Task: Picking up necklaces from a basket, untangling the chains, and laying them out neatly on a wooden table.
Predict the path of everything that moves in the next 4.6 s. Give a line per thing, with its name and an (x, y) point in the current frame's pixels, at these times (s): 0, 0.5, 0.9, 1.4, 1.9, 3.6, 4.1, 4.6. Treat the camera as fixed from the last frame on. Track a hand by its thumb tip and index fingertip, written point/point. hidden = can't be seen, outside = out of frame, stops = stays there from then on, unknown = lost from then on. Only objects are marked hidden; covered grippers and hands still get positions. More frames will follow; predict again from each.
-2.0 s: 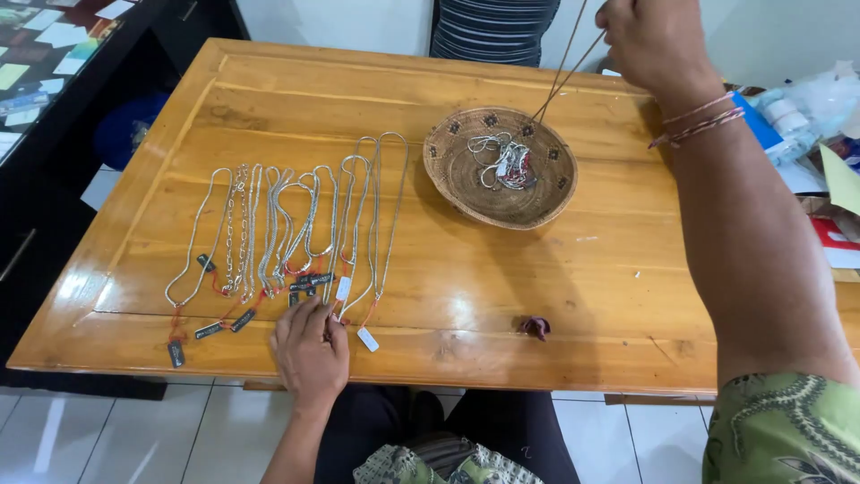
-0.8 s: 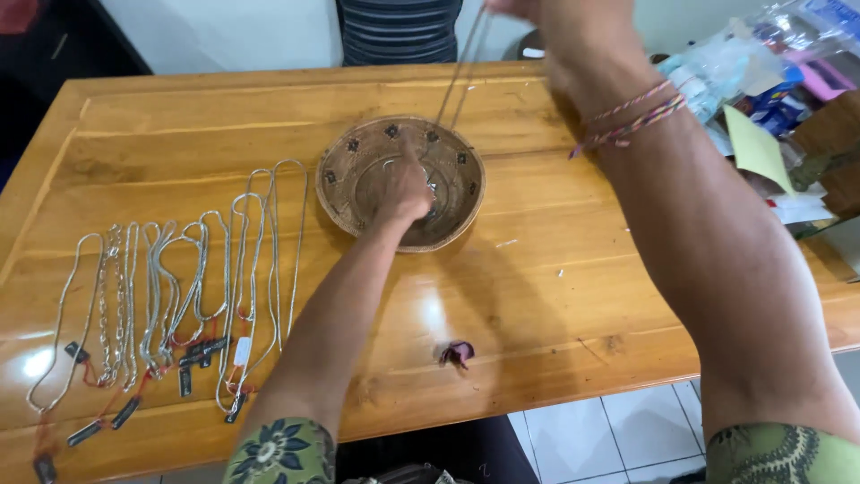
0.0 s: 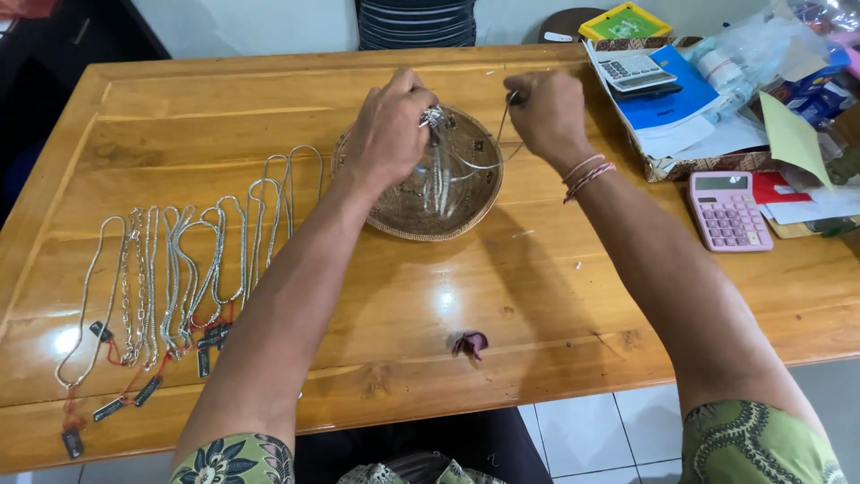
silver chain necklace with white tag: (500, 137) (520, 104) (480, 137) (503, 156) (528, 88) (565, 162) (616, 177) (668, 192)
tangled bunch of silver chains: (434, 151) (413, 176) (411, 176) (416, 165) (406, 185) (409, 190) (405, 193) (411, 201)
left hand: (423, 127)/(437, 101) (370, 162)/(383, 173) (395, 122)/(400, 123) (395, 74)/(400, 75) (382, 134)/(375, 123) (392, 55)/(399, 72) (401, 25)/(412, 12) (417, 108)/(428, 96)
right hand: (518, 101)/(508, 85) (622, 2)/(644, 36) (518, 92)/(519, 121) (524, 102)/(514, 125) (630, 14)/(648, 25) (620, 83)/(594, 49) unknown

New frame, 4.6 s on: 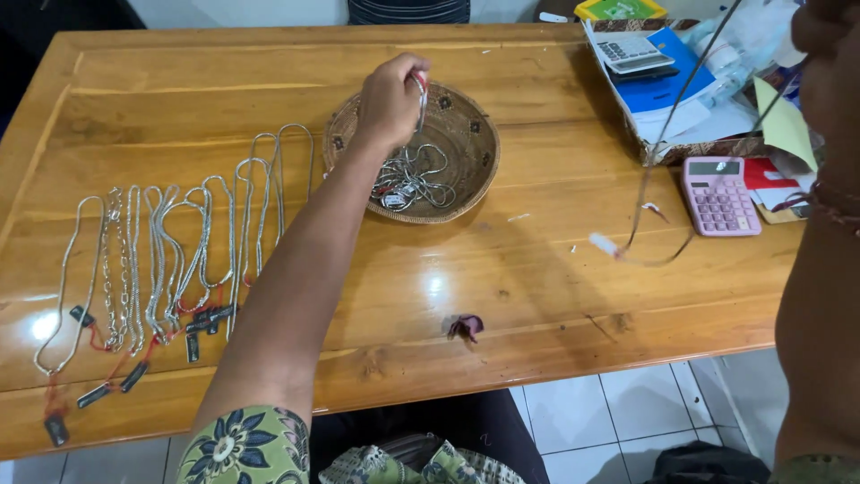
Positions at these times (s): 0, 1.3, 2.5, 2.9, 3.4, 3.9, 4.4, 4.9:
silver chain necklace with white tag: (672, 168) (451, 257) (454, 255) (456, 260) (466, 258) (465, 259) (462, 261) (461, 266)
left hand: (417, 76)/(429, 63) (371, 316)/(364, 291) (376, 342)/(375, 330) (387, 321)/(384, 317) (401, 324)/(403, 325) (399, 330)/(401, 332) (396, 331)/(397, 331) (401, 341)/(402, 344)
right hand: outside/(849, 21) (507, 240)/(518, 215) (392, 319)/(392, 309) (418, 316)/(417, 312) (419, 315)/(416, 306) (415, 318)/(409, 316) (422, 310)/(418, 304) (408, 336)/(404, 329)

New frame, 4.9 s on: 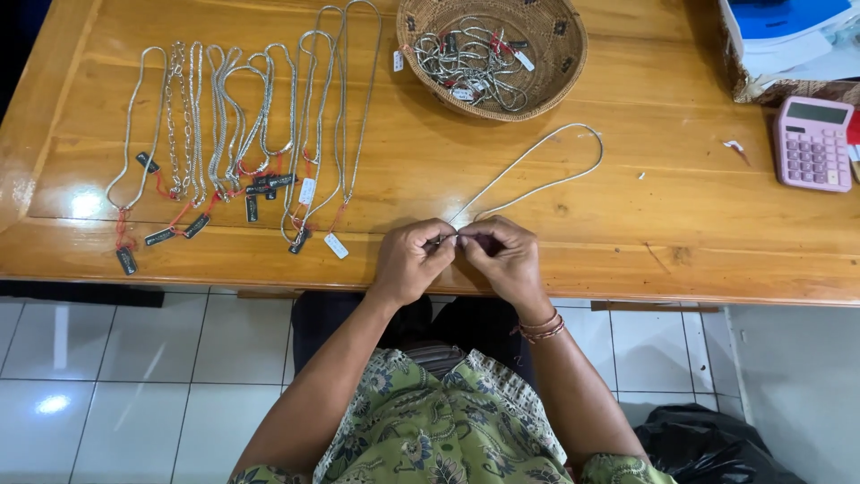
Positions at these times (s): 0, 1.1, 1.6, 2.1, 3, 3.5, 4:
right hand: (460, 241)/(458, 232) (460, 233)/(458, 228) (466, 227)/(461, 213) (466, 234)/(460, 226) (460, 237)/(459, 228) (461, 237)/(462, 234) (459, 241)/(461, 238)

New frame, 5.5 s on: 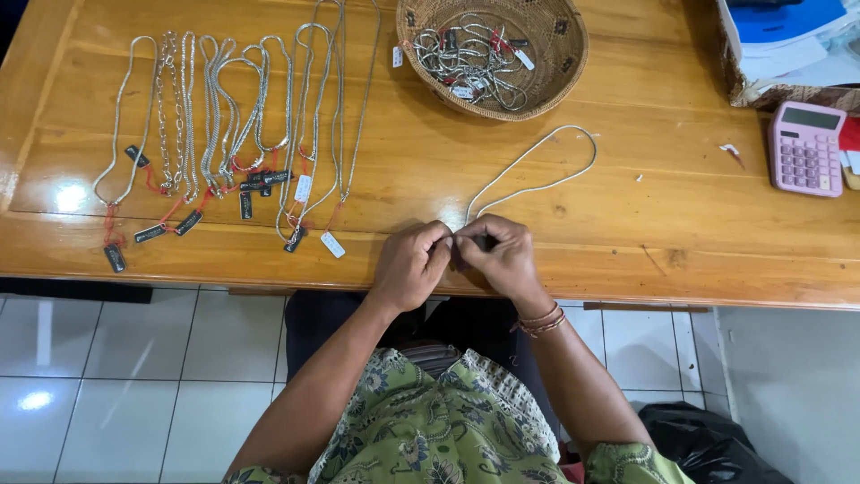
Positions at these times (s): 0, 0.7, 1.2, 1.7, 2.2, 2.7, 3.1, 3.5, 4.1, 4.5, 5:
small maroon polishing cloth: hidden (482, 247) (479, 258) (464, 246) (467, 245) (462, 243) (464, 240) (472, 241) (469, 243) (466, 244) (492, 214)
left hand: (451, 241)/(450, 249) (453, 241)/(444, 253) (460, 249)/(455, 257) (447, 228)/(452, 239) (452, 236)/(455, 248) (454, 234)/(461, 241) (459, 238)/(464, 240) (456, 238)/(460, 242) (459, 245)/(461, 247) (446, 234)/(458, 235) (453, 247)/(467, 247)
right hand: (458, 240)/(457, 235) (461, 244)/(463, 239) (462, 242)/(468, 247) (470, 236)/(469, 230) (467, 225)/(464, 229) (463, 234)/(465, 228) (470, 219)/(468, 219) (477, 221)/(475, 221) (464, 232)/(467, 228) (473, 224)/(469, 229) (499, 191)/(497, 192)

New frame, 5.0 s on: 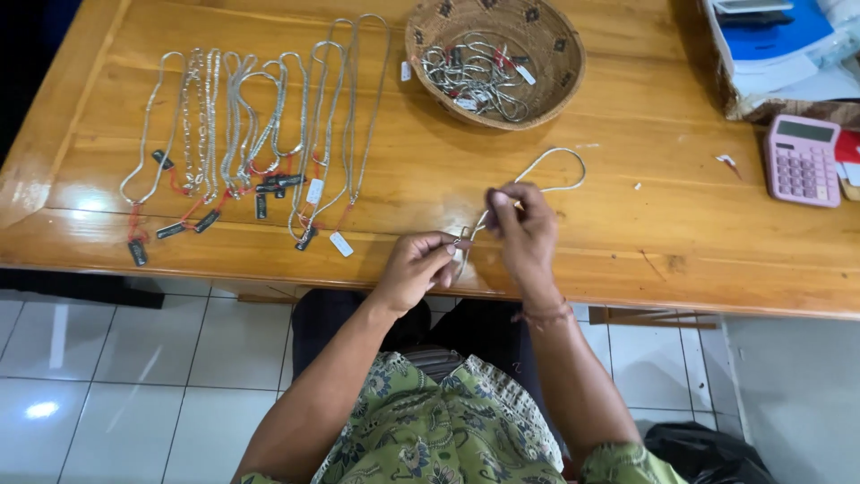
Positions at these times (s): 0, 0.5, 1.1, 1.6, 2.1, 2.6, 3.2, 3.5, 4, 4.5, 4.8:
silver chain necklace with white tag: (524, 183) (520, 185) (517, 185) (522, 186) (521, 186) (525, 186) (520, 194) (518, 201) (516, 205) (514, 215) (511, 221)
small maroon polishing cloth: (494, 218) (462, 226) (459, 245) (463, 244) (467, 242) (477, 236) (477, 234) (499, 235) (466, 255) (488, 270) (474, 287)
left hand: (457, 249)/(471, 249) (456, 243)/(473, 256) (460, 245)/(473, 264) (461, 253)/(461, 281) (458, 249)/(462, 273) (460, 261)/(479, 256) (464, 246)/(478, 244) (464, 245)/(476, 252) (461, 248)/(459, 279) (455, 272)/(444, 288) (464, 287)/(450, 300)
right hand: (501, 196)/(499, 196) (475, 215)/(473, 219) (464, 236)/(470, 239) (467, 227)/(472, 240) (476, 219)/(473, 233) (491, 212)/(482, 224) (484, 233)/(485, 234) (513, 232)/(516, 233) (464, 260)/(461, 242) (496, 275)/(488, 281) (480, 289)/(479, 309)

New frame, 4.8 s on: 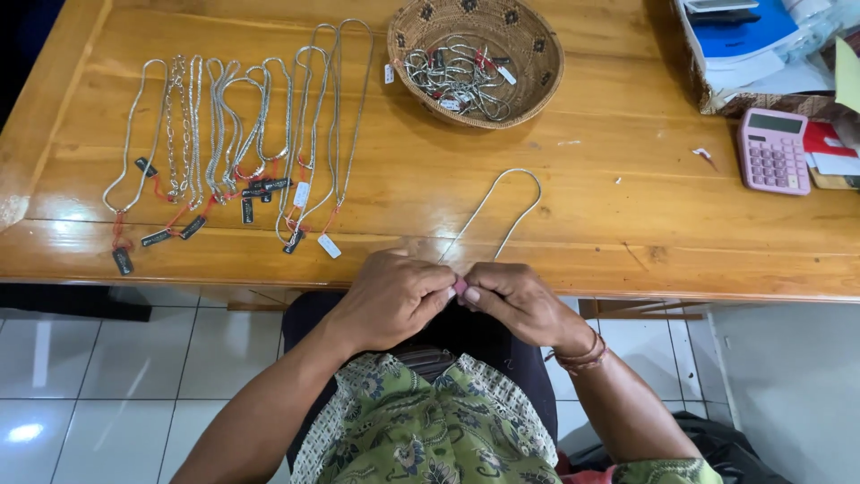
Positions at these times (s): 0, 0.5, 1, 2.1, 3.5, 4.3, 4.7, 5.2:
silver chain necklace with white tag: (494, 221) (488, 230) (487, 234) (484, 241) (488, 217) (499, 228) (492, 232) (489, 237)
small maroon polishing cloth: (461, 286) (475, 301) (480, 301) (472, 304) (508, 252) (529, 278) hidden hidden
left hand: (451, 287)/(438, 301) (453, 291)/(434, 310) (442, 286)/(420, 307) (457, 298)/(434, 301) (438, 255)/(436, 246) (479, 275)/(461, 284) (461, 265)/(441, 274) (456, 266)/(431, 278)
right hand: (467, 288)/(467, 308) (480, 300)/(483, 323) (485, 299)/(482, 313) (476, 297)/(468, 314) (512, 250)/(522, 276) (532, 263)/(539, 295) (536, 262)/(536, 285) (530, 266)/(527, 289)

